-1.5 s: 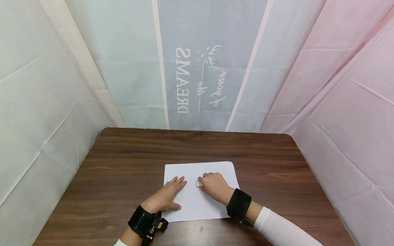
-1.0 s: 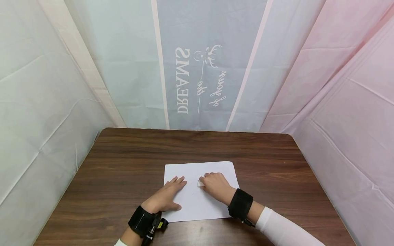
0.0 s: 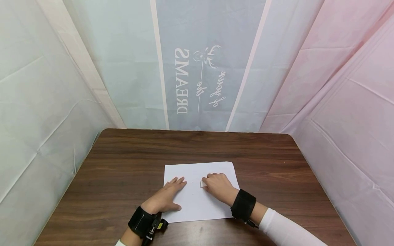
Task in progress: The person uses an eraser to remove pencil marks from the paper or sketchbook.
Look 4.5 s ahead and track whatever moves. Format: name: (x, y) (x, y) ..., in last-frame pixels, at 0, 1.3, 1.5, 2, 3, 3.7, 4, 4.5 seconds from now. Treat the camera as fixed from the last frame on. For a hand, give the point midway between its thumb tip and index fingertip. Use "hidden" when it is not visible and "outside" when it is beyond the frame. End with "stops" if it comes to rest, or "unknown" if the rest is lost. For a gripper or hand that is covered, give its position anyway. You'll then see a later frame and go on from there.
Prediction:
small white eraser: (203, 184) (206, 183) (206, 183) (208, 184) (211, 184) (212, 184) stops
right hand: (208, 187) (211, 187) (212, 187) (213, 187) (216, 187) (218, 187) stops

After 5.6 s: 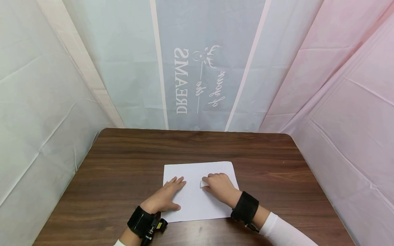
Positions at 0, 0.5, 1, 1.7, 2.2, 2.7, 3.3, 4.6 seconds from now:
small white eraser: (203, 184) (193, 188) (191, 190) (193, 190) (194, 190) (196, 190) (198, 190) (203, 190)
right hand: (206, 187) (195, 190) (194, 193) (196, 193) (198, 193) (200, 193) (203, 193) (207, 193)

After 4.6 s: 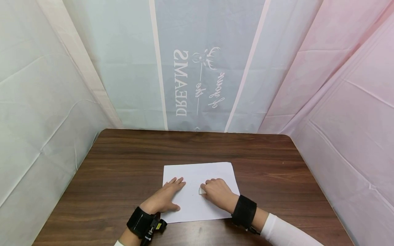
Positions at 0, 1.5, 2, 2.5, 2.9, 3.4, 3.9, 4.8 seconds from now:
small white eraser: (202, 191) (207, 191) (208, 191) (210, 190) (212, 191) (213, 190) (215, 190) (217, 190)
right hand: (207, 194) (213, 194) (214, 194) (215, 194) (217, 193) (219, 193) (221, 193) (223, 193)

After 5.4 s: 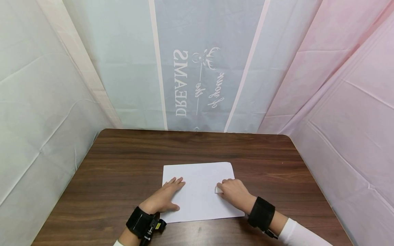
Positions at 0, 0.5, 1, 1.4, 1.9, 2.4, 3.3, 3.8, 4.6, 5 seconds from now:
small white eraser: (219, 190) (219, 190) (217, 188) (215, 187) (213, 187) (213, 187) (208, 189) (202, 193) (197, 199) (196, 201)
white sheet of paper: (198, 192) (198, 192) (198, 192) (199, 194) (198, 197) (197, 199) stops
right hand: (224, 193) (223, 193) (220, 191) (219, 191) (217, 192) (216, 192) (209, 193) (203, 197) (198, 204) (197, 207)

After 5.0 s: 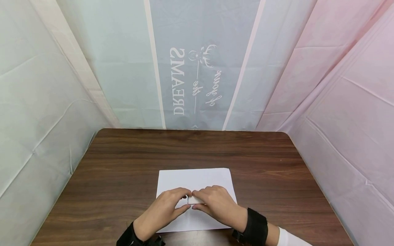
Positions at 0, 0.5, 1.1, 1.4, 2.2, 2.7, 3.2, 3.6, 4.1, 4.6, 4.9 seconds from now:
small white eraser: (195, 200) (194, 200) (195, 190) (195, 184) (191, 174) (188, 168) (185, 163) stops
left hand: (194, 204) (193, 203) (194, 193) (194, 187) (191, 176) (188, 170) (186, 166) (185, 164) stops
right hand: (195, 206) (195, 204) (195, 194) (195, 188) (192, 177) (189, 171) (187, 166) stops

